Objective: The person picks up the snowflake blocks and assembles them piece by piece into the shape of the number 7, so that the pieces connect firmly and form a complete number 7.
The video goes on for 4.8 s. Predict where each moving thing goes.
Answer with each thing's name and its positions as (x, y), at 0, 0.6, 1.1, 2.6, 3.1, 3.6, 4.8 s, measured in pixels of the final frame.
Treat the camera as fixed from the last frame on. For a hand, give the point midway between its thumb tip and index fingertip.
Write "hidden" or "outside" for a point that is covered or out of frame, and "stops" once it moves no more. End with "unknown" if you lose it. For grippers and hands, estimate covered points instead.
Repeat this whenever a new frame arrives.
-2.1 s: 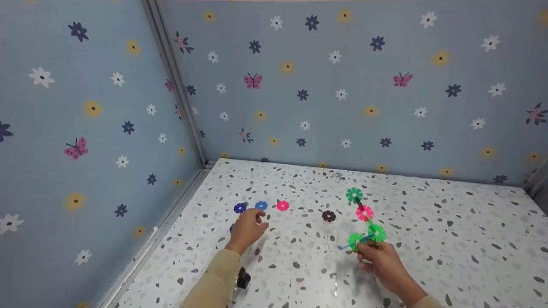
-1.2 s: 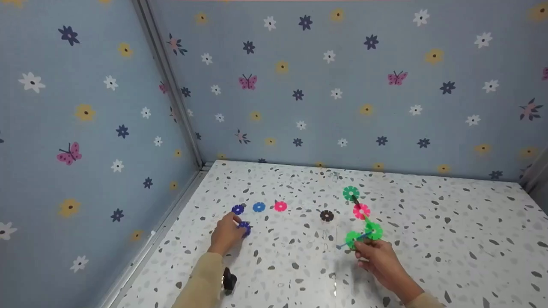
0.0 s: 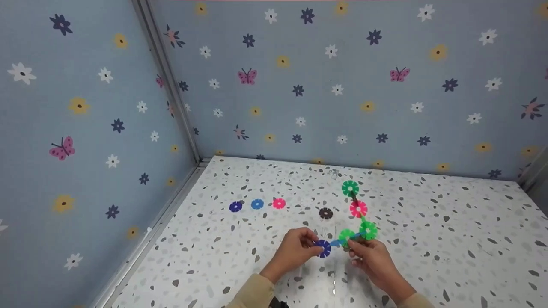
dark blue snowflake block: (323, 248) (327, 246) (331, 246) (338, 248) (336, 247) (335, 246) (336, 237)
dark blue snowflake block: (235, 206) (235, 206) (235, 206) (236, 204) (240, 207) (260, 219) (323, 238)
left hand: (315, 242) (319, 241) (323, 240) (231, 199) (233, 205) (255, 212) (313, 237)

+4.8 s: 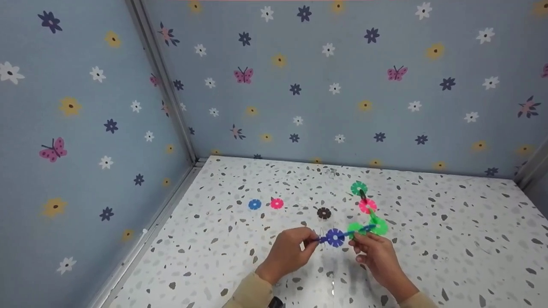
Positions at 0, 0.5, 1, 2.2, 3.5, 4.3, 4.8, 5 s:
multicolored snowflake block assembly: (372, 218) (370, 220) (375, 219) (383, 218) (386, 219) (384, 220) (387, 207) (390, 210)
dark blue snowflake block: (335, 238) (334, 239) (339, 241) (343, 238) (342, 236) (343, 240) (348, 234) (353, 237)
dark blue snowflake block: (322, 240) (322, 243) (329, 245) (332, 240) (329, 238) (331, 242) (338, 238) (342, 241)
light blue snowflake block: (254, 204) (254, 204) (254, 204) (256, 203) (316, 241) (318, 244) (328, 242) (333, 246)
left hand: (312, 238) (316, 240) (324, 241) (250, 199) (308, 236) (311, 238) (320, 240) (325, 241)

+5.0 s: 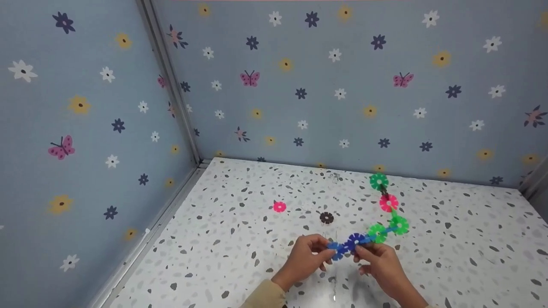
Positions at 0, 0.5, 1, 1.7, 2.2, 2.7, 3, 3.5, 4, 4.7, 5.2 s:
multicolored snowflake block assembly: (394, 216) (401, 214) (402, 217) (407, 224) (406, 230) (409, 225) (416, 223) (418, 224) (423, 225) (427, 231) (426, 230)
dark blue snowflake block: (356, 242) (362, 242) (362, 244) (363, 241) (364, 241) (367, 241) (375, 241) (377, 241) (381, 239) stops
dark blue snowflake block: (346, 246) (352, 247) (351, 248) (351, 243) (352, 242) (356, 244) (364, 244) (366, 246) (370, 242) stops
light blue snowflake block: (337, 251) (342, 251) (342, 252) (343, 244) (342, 242) (346, 245) (353, 246) (356, 247) (360, 243) stops
pink snowflake block: (280, 207) (280, 207) (281, 205) (310, 224) (329, 243) (336, 248) (343, 250) (344, 250) (346, 246) (348, 238) (347, 243)
brown snowflake block: (326, 218) (326, 218) (326, 218) (326, 218) (326, 218) (326, 218) (326, 218) (328, 217) (328, 225) (333, 239) (334, 246)
left hand: (328, 246) (299, 214) (274, 201) (301, 217) (318, 239) (325, 246) (330, 243) (321, 210) (323, 218) (325, 231) (327, 236)
right hand: (347, 241) (354, 240) (355, 243) (354, 239) (354, 238) (355, 239) (366, 239) (369, 241) stops

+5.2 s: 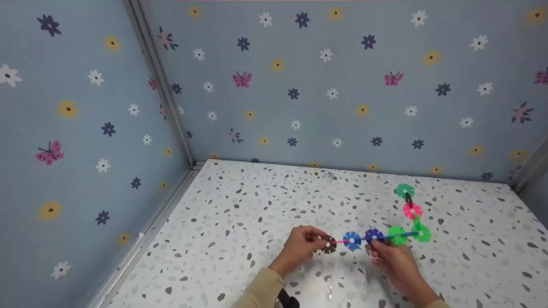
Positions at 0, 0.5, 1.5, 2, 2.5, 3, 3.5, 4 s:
multicolored snowflake block assembly: (417, 227) (417, 223) (395, 202) (383, 198) (375, 200) (383, 198) (401, 204) hidden
dark blue snowflake block: (374, 237) (376, 237) (373, 228) (367, 228) (363, 233) (368, 226) (376, 222) hidden
light blue snowflake block: (352, 241) (354, 242) (356, 242) (355, 247) (354, 253) (355, 245) (359, 234) hidden
pink snowflake block: (340, 242) (343, 246) (351, 251) (352, 260) (351, 266) (350, 257) (351, 241) hidden
brown snowflake block: (328, 245) (332, 248) (343, 259) (347, 270) (346, 277) (345, 266) (344, 248) hidden
white snowflake block: hidden hidden hidden hidden (300, 210) (317, 238) (327, 252) hidden
left hand: (321, 236) (324, 241) (317, 223) (297, 199) (299, 208) (313, 234) (319, 251) unknown
right hand: (364, 236) (364, 235) (356, 238) (353, 243) (350, 247) (353, 239) (358, 228) unknown

